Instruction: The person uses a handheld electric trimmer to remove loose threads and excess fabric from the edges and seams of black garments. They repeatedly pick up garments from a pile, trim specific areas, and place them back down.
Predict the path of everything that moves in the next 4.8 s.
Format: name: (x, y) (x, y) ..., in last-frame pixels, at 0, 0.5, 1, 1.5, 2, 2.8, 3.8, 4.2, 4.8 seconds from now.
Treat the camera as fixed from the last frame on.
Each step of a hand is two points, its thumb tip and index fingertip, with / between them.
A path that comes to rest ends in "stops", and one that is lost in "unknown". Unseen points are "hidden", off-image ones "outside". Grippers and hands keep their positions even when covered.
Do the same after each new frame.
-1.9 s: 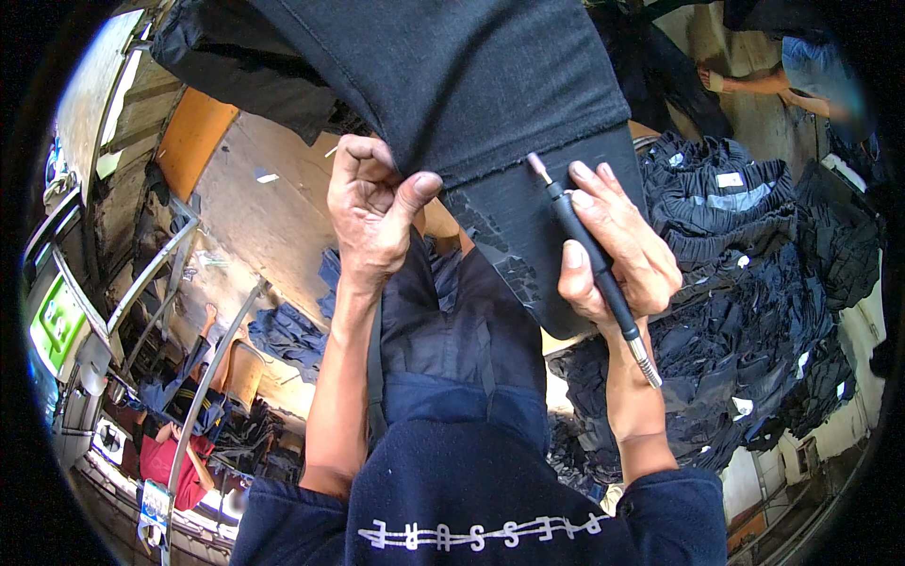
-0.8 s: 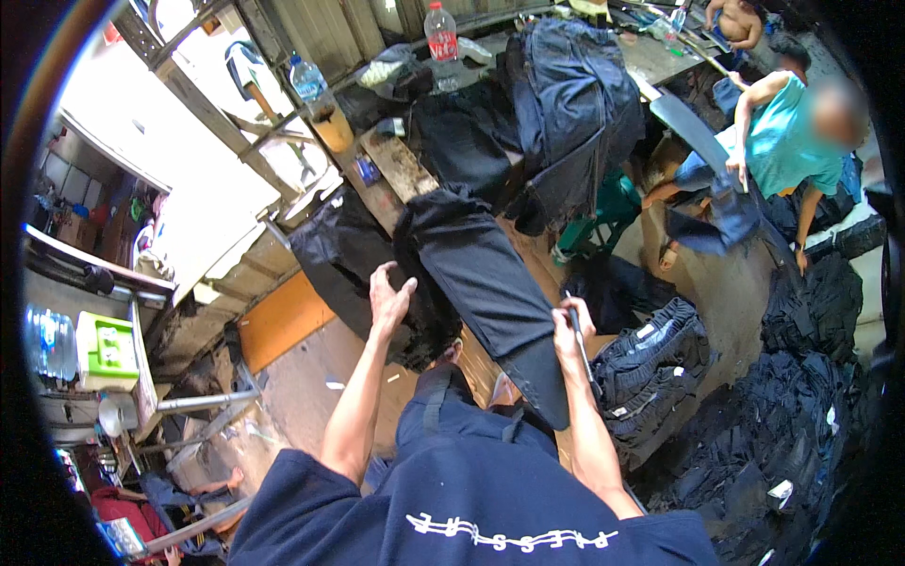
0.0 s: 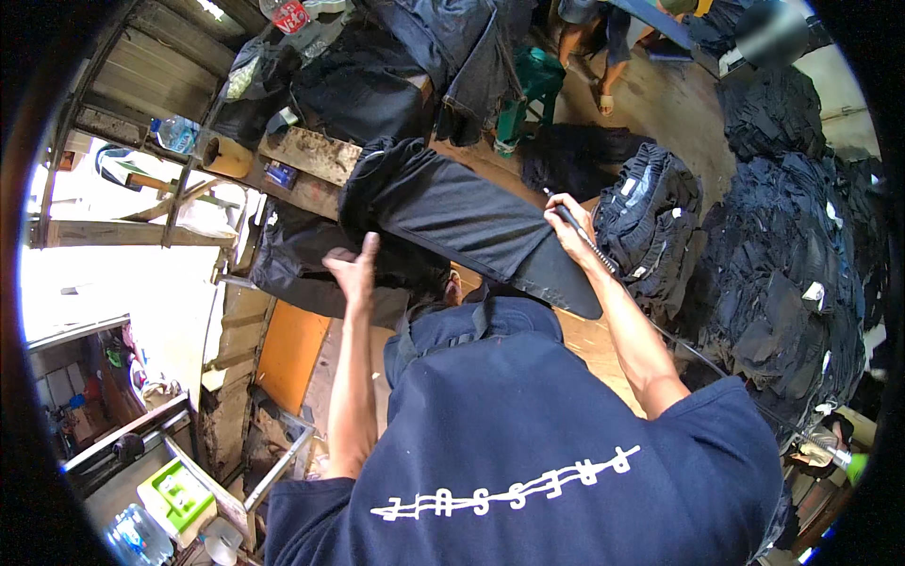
handheld electric trimmer: (571, 222) (604, 236) (624, 260) (689, 316) (776, 207) (541, 263) (463, 238) (458, 246) (456, 243)
black trousers: (452, 209) (467, 238) (483, 231) (523, 247) (640, 258) (505, 239) (454, 201) (444, 203) (441, 205)
left hand: (376, 235)/(345, 249) (471, 280)/(471, 287) (378, 217)/(324, 195) (412, 241)/(389, 213) (595, 254)/(570, 244) (456, 201)/(433, 180) (433, 240)/(405, 222) (423, 246)/(393, 217) (423, 246)/(390, 217)
right hand: (550, 213)/(550, 207) (571, 239)/(577, 227) (595, 258)/(601, 247) (675, 297)/(681, 291) (776, 183)/(779, 178) (522, 284)/(531, 258) (447, 234)/(438, 220) (443, 242)/(437, 230) (445, 242)/(437, 227)

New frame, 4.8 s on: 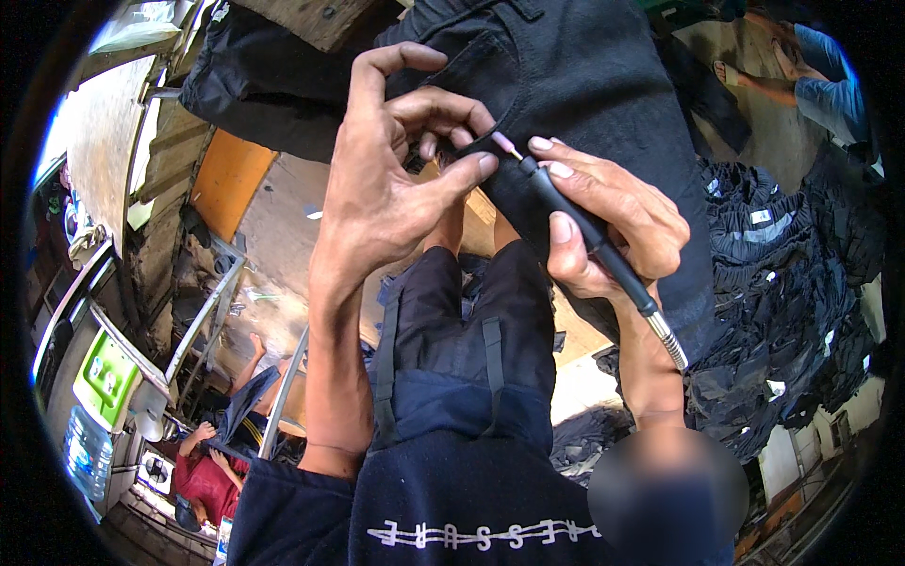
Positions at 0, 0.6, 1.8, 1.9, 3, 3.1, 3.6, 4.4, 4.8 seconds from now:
handheld electric trimmer: (587, 233) (597, 221) (604, 205) (604, 205) (607, 203) (609, 205) (709, 265) (656, 87) (718, 255)
black trousers: (587, 106) (595, 103) (591, 91) (591, 91) (592, 94) (595, 96) (600, 127) (533, 49) (557, 98)
left hand: (489, 167)/(433, 62) (493, 171)/(429, 61) (496, 183)/(429, 81) (497, 183)/(432, 81) (493, 168)/(431, 73) (493, 167)/(428, 73) (503, 153)/(395, 65) outside (541, 179)/(479, 155)
right hand: (555, 203)/(558, 163) (565, 197)/(572, 155) (578, 184)/(590, 146) (577, 184)/(590, 146) (580, 174)/(588, 140) (579, 176)/(586, 140) (709, 230)/(698, 190) (640, 51)/(660, 42) (688, 209)/(704, 208)

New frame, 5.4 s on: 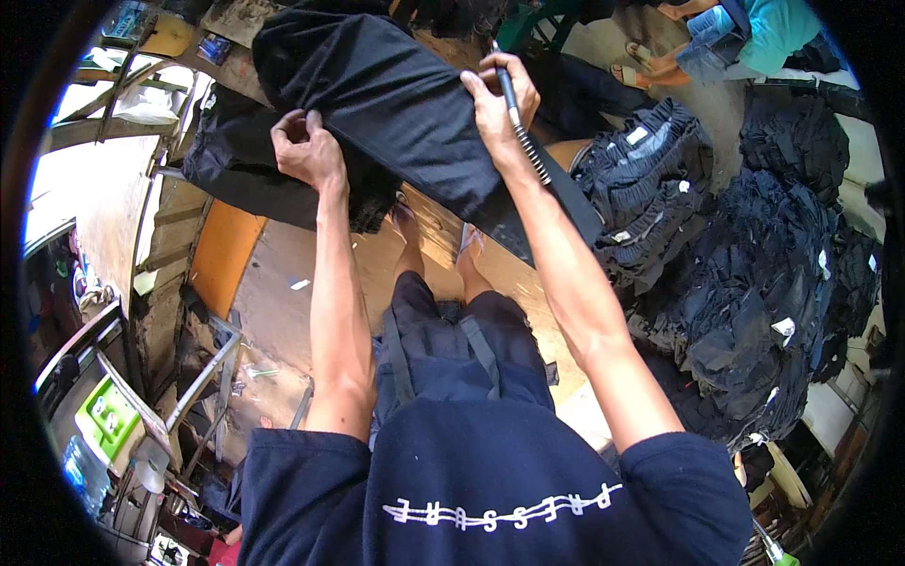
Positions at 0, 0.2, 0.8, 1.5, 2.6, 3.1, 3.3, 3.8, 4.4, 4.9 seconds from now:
handheld electric trimmer: (509, 99) (578, 159) (569, 190) (575, 193) (554, 219) (554, 213) (550, 214) (543, 220) (535, 226) (527, 232)
black trousers: (389, 106) (403, 110) (414, 129) (431, 140) (432, 139) (437, 142) (436, 147) (438, 148) stops
left hand: (314, 113)/(295, 118) (428, 142)/(370, 164) (481, 192)/(422, 187) (480, 200)/(418, 172) (457, 201)/(407, 192) stops
right hand: (475, 75)/(488, 70) (531, 126)/(541, 117) (539, 164)/(544, 149) (570, 180)/(567, 154) (541, 205)/(543, 183) (543, 202)/(545, 177) (540, 204)/(541, 181) (533, 211)/(531, 187) (528, 219)/(520, 194) (511, 227)/(504, 205)

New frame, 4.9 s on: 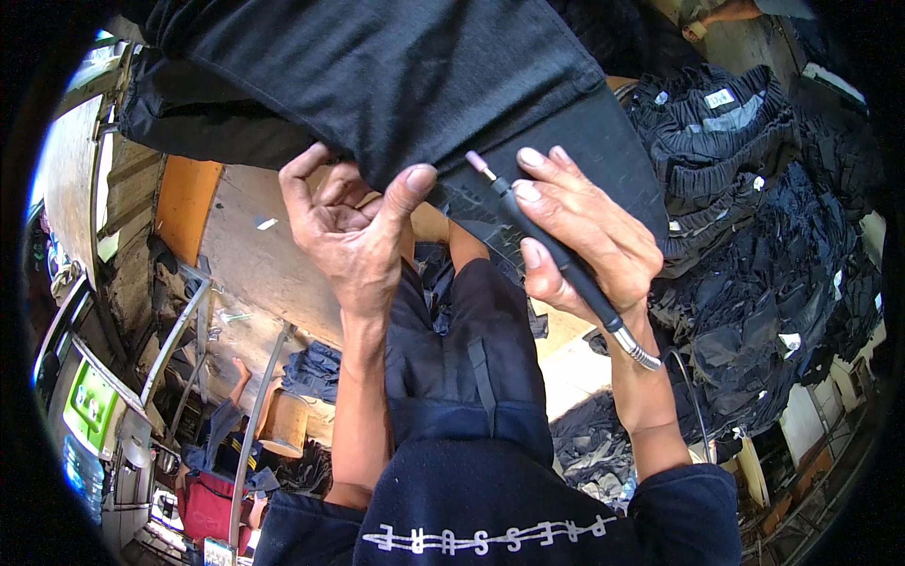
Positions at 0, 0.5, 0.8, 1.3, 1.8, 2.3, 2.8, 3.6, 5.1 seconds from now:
handheld electric trimmer: (559, 252) (563, 249) (572, 245) (585, 234) (601, 223) (591, 228) (565, 248) (557, 258) (533, 271)
black trousers: (410, 71) (413, 74) (413, 77) (413, 78) (411, 78) (412, 81) (412, 78) (417, 75) (429, 93)
left hand: (422, 171)/(333, 142) (418, 171)/(331, 141) (419, 171)/(330, 141) (417, 172)/(329, 140) (417, 172)/(329, 140) (418, 171)/(329, 140) (422, 170)/(330, 138) (422, 193)/(392, 187) (419, 197)/(393, 178)
right hand: (528, 231)/(520, 191) (537, 229)/(532, 182) (549, 224)/(549, 173) (571, 212)/(571, 161) (584, 202)/(594, 154) (579, 209)/(580, 156) (545, 228)/(538, 180) (544, 234)/(542, 184) (519, 249)/(513, 204)

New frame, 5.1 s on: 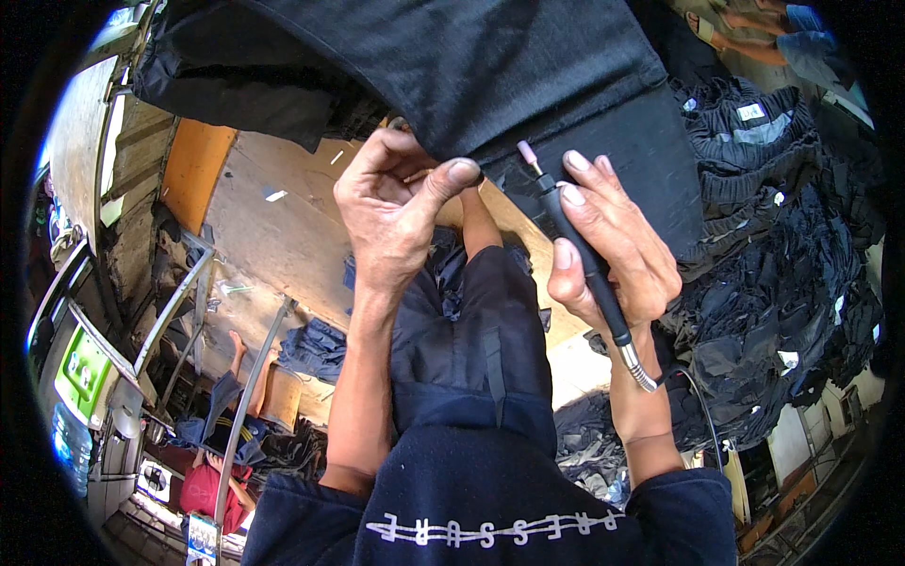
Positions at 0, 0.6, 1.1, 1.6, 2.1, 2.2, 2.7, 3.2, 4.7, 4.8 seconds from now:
handheld electric trimmer: (583, 255) (573, 260) (657, 241) (583, 271) (574, 276) (599, 260) (661, 251) (624, 247) (713, 233) (708, 215)
black trousers: (488, 64) (490, 67) (478, 41) (485, 68) (482, 64) (478, 54) (515, 89) (543, 87) hidden hidden
left hand: (466, 168)/(439, 146) (470, 170)/(443, 149) (483, 178)/(447, 156) (470, 184)/(441, 152) (475, 188)/(433, 141) (473, 176)/(394, 114) (654, 80)/(648, 45) (663, 47)/(651, 23) (621, 17)/outside outside
right hand: (569, 232)/(569, 184) (555, 237)/(552, 192) (642, 223)/(656, 168) (571, 247)/(562, 203) (560, 248)/(552, 210) (590, 237)/(593, 191) (649, 231)/(660, 185) (603, 223)/(605, 184) (714, 164)/(706, 137) (681, 146)/(702, 130)

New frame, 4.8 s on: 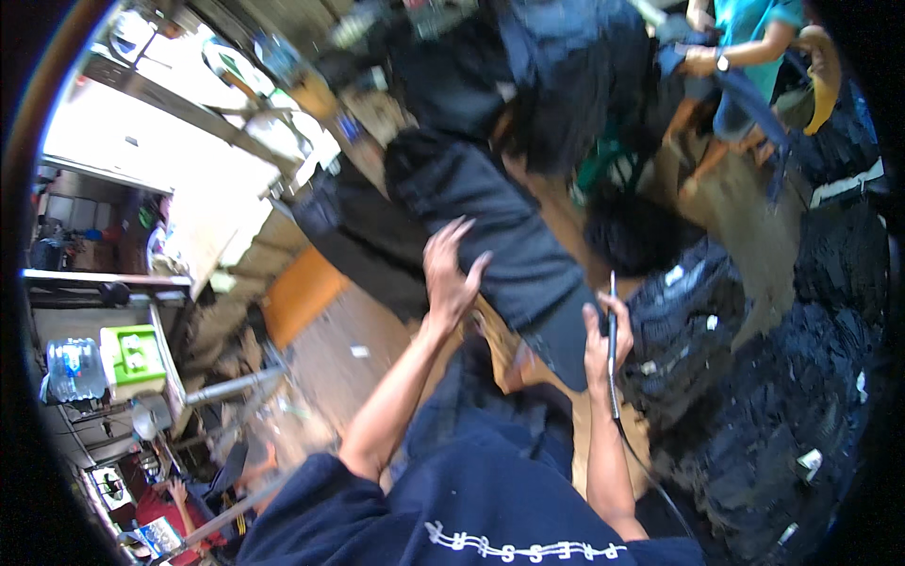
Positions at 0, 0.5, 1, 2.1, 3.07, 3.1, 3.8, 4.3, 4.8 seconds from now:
handheld electric trimmer: (612, 333) (630, 357) (622, 366) (685, 471) (575, 463) (570, 462) (668, 400) (687, 376) (644, 410)
black trousers: (488, 226) (470, 226) (540, 282) (611, 435) (298, 260) (306, 256) (376, 229) stops
black trousers: (696, 347) (696, 347) (696, 347) (696, 347) (696, 347) (696, 347) (696, 347) (689, 348) (688, 382)
left hand: (495, 256)/(471, 220) (425, 179)/(412, 157) (460, 157)/(455, 155) (560, 392)/(554, 378) (301, 207)/(296, 200) (293, 196)/(285, 185) (488, 329)/(496, 320) (663, 344)/(692, 325) (680, 379)/(696, 372)
right hand: (588, 304)/(603, 295) (626, 316)/(630, 307) (629, 362)/(636, 345) (687, 454)/(698, 450) (582, 430)/(592, 428) (574, 430)/(584, 427) (667, 371)/(685, 382) (685, 361)/(705, 363) (650, 391)/(671, 404)

